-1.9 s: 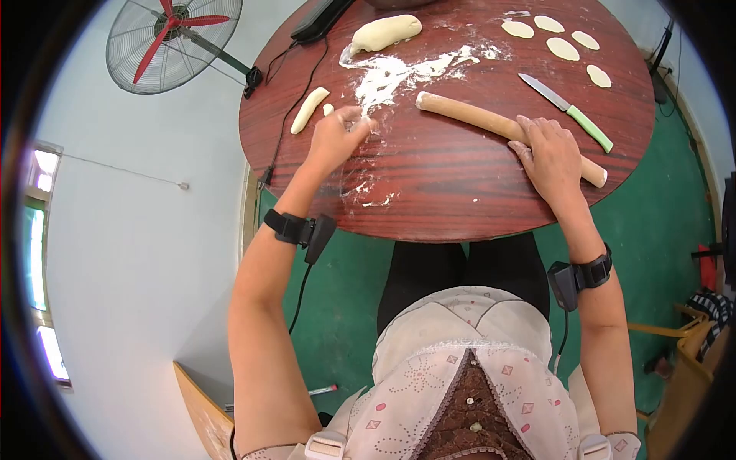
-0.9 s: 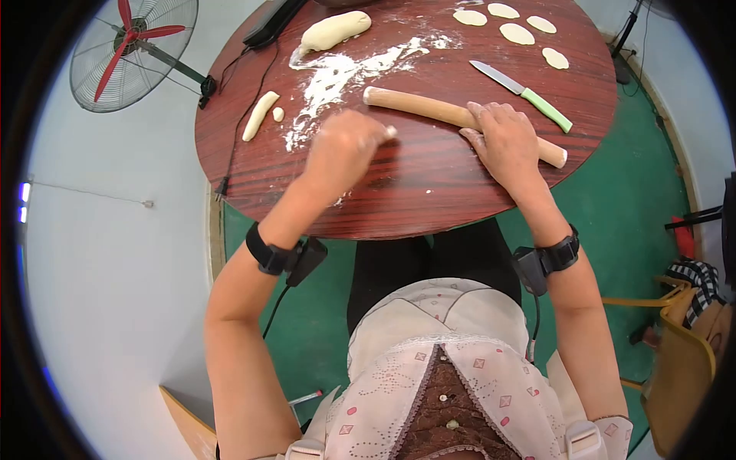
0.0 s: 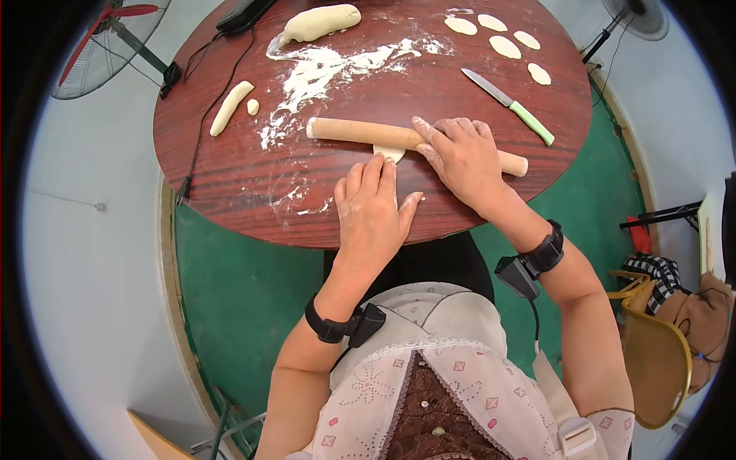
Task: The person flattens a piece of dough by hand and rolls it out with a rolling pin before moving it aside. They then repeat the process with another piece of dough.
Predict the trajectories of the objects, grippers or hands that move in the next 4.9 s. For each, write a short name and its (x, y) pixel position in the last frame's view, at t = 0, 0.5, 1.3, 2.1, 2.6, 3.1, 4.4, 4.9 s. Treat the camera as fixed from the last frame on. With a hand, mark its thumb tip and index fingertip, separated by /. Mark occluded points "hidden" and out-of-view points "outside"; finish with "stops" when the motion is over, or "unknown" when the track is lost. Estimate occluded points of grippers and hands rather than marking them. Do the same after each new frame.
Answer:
wooden rolling pin: (419, 140) (420, 141) (420, 144) (426, 124) (416, 124) (420, 122) (415, 145) (410, 152)
left hand: (414, 197)/(390, 164) (414, 197)/(390, 163) (420, 196)/(406, 164) (394, 185)/(391, 153) (407, 188)/(395, 153) (396, 183)/(390, 155) (410, 197)/(398, 166) (396, 192)/(386, 164)
right hand: (425, 151)/(420, 123) (419, 140)/(424, 123) (414, 154)/(413, 130) (415, 135)/(413, 108) (408, 113)/(410, 91) (406, 117)/(414, 91) (423, 157)/(417, 132) (408, 172)/(409, 126)

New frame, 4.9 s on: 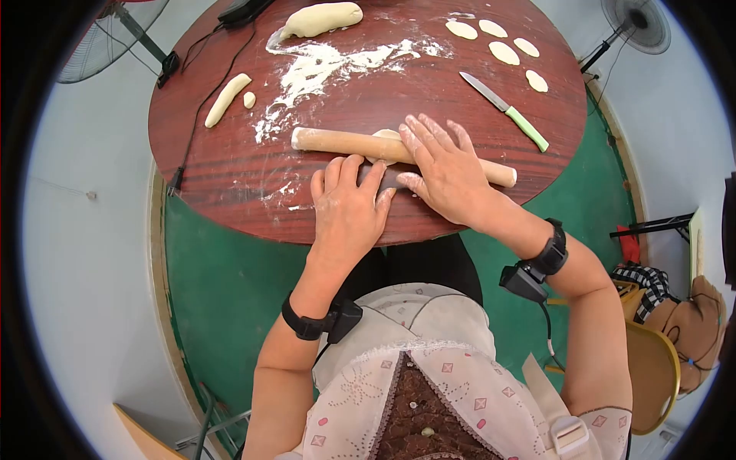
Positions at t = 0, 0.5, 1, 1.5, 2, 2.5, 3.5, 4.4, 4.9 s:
wooden rolling pin: (405, 152) (420, 114) (397, 133) (403, 124) (386, 123) (385, 119) (396, 137) (383, 125) (388, 111)
small flattened piece of dough: (388, 145) (378, 145) (376, 148) (374, 147) (367, 145) (364, 140) (372, 149) (371, 141) (369, 139)
left hand: (389, 191)/(380, 163) (397, 173)/(381, 148) (401, 199)/(380, 163) (375, 202)/(367, 163) (409, 210)/(390, 170) (396, 197)/(375, 157) (370, 189)/(367, 161) (401, 204)/(382, 164) (405, 186)/(379, 147)
right hand: (402, 172)/(404, 126) (418, 121)/(412, 102) (396, 127)/(390, 108) (400, 129)/(397, 102) (384, 107)/(383, 98) (381, 122)/(384, 86) (390, 147)/(396, 107) (378, 122)/(371, 104) (380, 106)/(376, 87)

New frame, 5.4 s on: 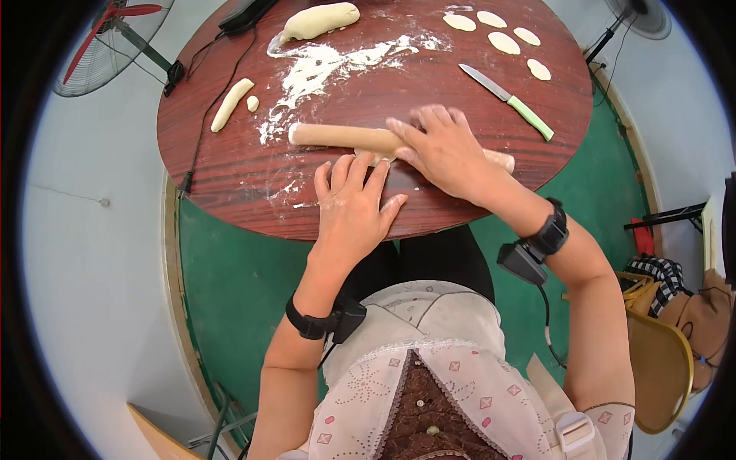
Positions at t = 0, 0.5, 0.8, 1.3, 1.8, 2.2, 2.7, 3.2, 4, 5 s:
wooden rolling pin: (403, 144) (400, 136) (402, 126) (392, 143) (390, 133) (391, 138) (414, 104) (413, 144) (407, 130) (405, 141)
small flattened piece of dough: (375, 153) (376, 150) (376, 144) (372, 140) (375, 144) (377, 142) (377, 139) (385, 140) (381, 137) (377, 142)
left hand: (400, 199)/(383, 163) (383, 198)/(374, 164) (396, 203)/(381, 162) (404, 199)/(379, 162) (403, 198)/(379, 163) (403, 198)/(380, 164) (405, 183)/(383, 147) (398, 197)/(388, 161) (405, 193)/(380, 158) (391, 207)/(379, 171)
right hand: (402, 148)/(394, 120) (401, 147)/(397, 121) (400, 127)/(393, 96) (388, 149)/(383, 123) (382, 132)/(377, 97) (379, 151)/(374, 106) (405, 115)/(403, 91) (412, 159)/(408, 128) (391, 136)/(397, 96) (424, 155)/(410, 125)

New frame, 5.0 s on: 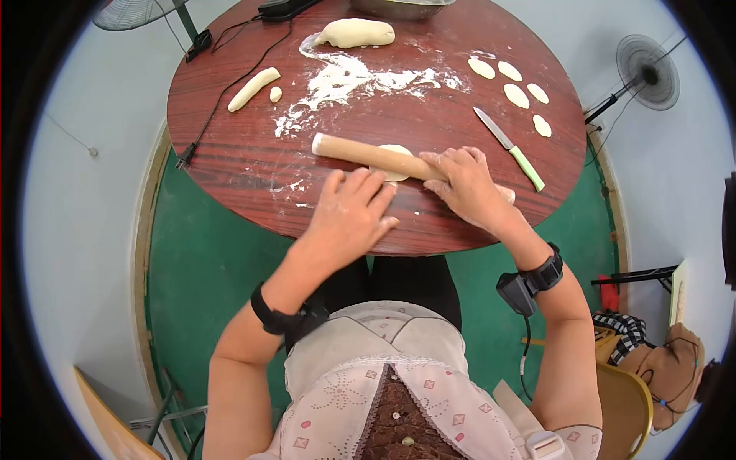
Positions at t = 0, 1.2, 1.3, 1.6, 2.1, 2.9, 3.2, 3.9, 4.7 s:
wooden rolling pin: (415, 167) (416, 162) (417, 150) (409, 161) (428, 141) (402, 157) (414, 131) (424, 137) (398, 148)
small flattened piece of dough: (391, 162) (389, 161) (390, 161) (387, 161) (382, 152) stops
left hand: (391, 225)/(387, 189) (399, 212)/(384, 176) (397, 210)/(383, 176) (397, 209)/(382, 176) (362, 189)/(360, 157) (402, 217)/(384, 177) (400, 217)/(382, 176) (385, 207)/(378, 170) (394, 213)/(376, 174)
right hand: (429, 184)/(423, 153) (412, 165)/(416, 140) (413, 148)/(419, 125) (400, 182)/(399, 142) (426, 149)/(427, 111) (399, 171)/(401, 136) (405, 126)/(415, 99) (414, 148)/(419, 126) (390, 147)/(402, 114)

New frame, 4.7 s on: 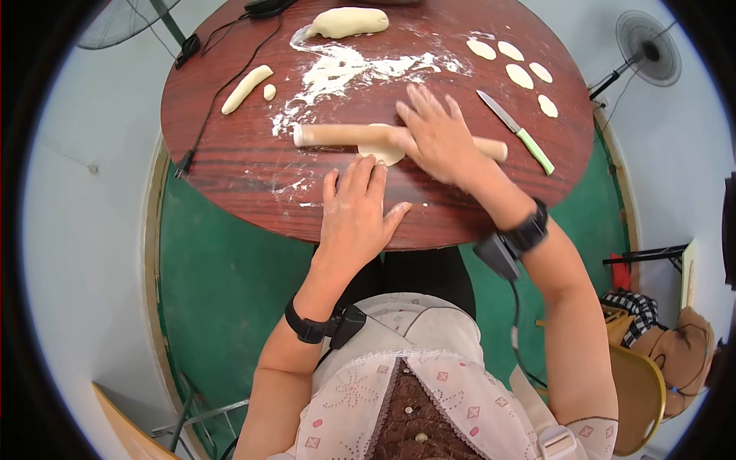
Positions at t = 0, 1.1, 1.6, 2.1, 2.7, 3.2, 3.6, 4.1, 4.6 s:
wooden rolling pin: (401, 138) (414, 137) (409, 133) (414, 145) (409, 143) (403, 143) (398, 134) (403, 111) (408, 143)
small flattened piece of dough: (382, 145) (382, 139) (377, 135) (384, 155) (382, 151) (379, 151) (378, 149) (379, 145) (398, 148)
left hand: (401, 206)/(380, 167) (410, 196)/(386, 152) (395, 185)/(373, 148) (382, 200)/(372, 170) (404, 204)/(386, 166) (414, 217)/(394, 177) (413, 216)/(394, 177) (410, 208)/(393, 170) (415, 220)/(408, 178)
right hand: (392, 138)/(402, 102) (414, 151)/(411, 124) (401, 144)/(409, 119) (418, 152)/(428, 141) (403, 151)/(402, 120) (411, 159)/(398, 130) (397, 132)/(391, 110) (414, 123)/(412, 95) (424, 151)/(410, 123)

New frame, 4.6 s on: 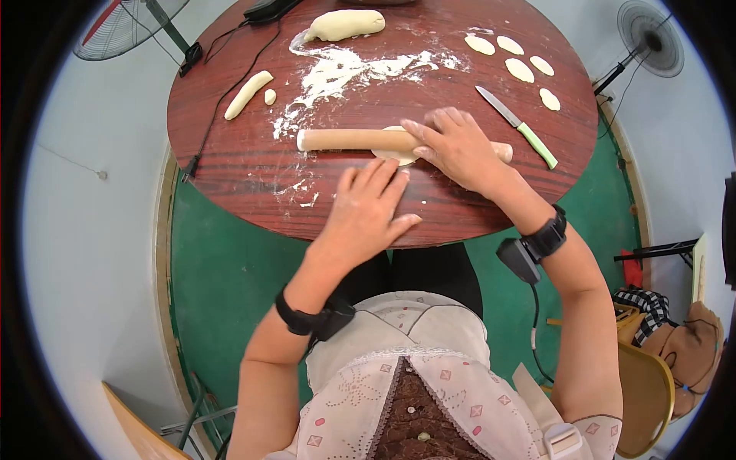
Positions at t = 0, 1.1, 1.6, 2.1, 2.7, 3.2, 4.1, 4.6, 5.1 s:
wooden rolling pin: (405, 141) (418, 132) (405, 138) (415, 106) (380, 127) (381, 122) (408, 150) (428, 165) (463, 75)
left hand: (413, 217)/(405, 176) (434, 208)/(412, 168) (427, 204)/(406, 163) (414, 212)/(405, 173) (423, 219)/(406, 180) (420, 218)/(406, 181) (371, 208)/(353, 140) (351, 105)/(343, 102) (389, 145)/(378, 131)
right hand: (422, 148)/(406, 121) (440, 145)/(428, 117) (421, 142)/(407, 118) (430, 120)/(428, 97) (397, 113)/(392, 101) (393, 104)/(392, 78) (426, 176)/(426, 134) (481, 186)/(476, 157) (493, 133)/(492, 108)

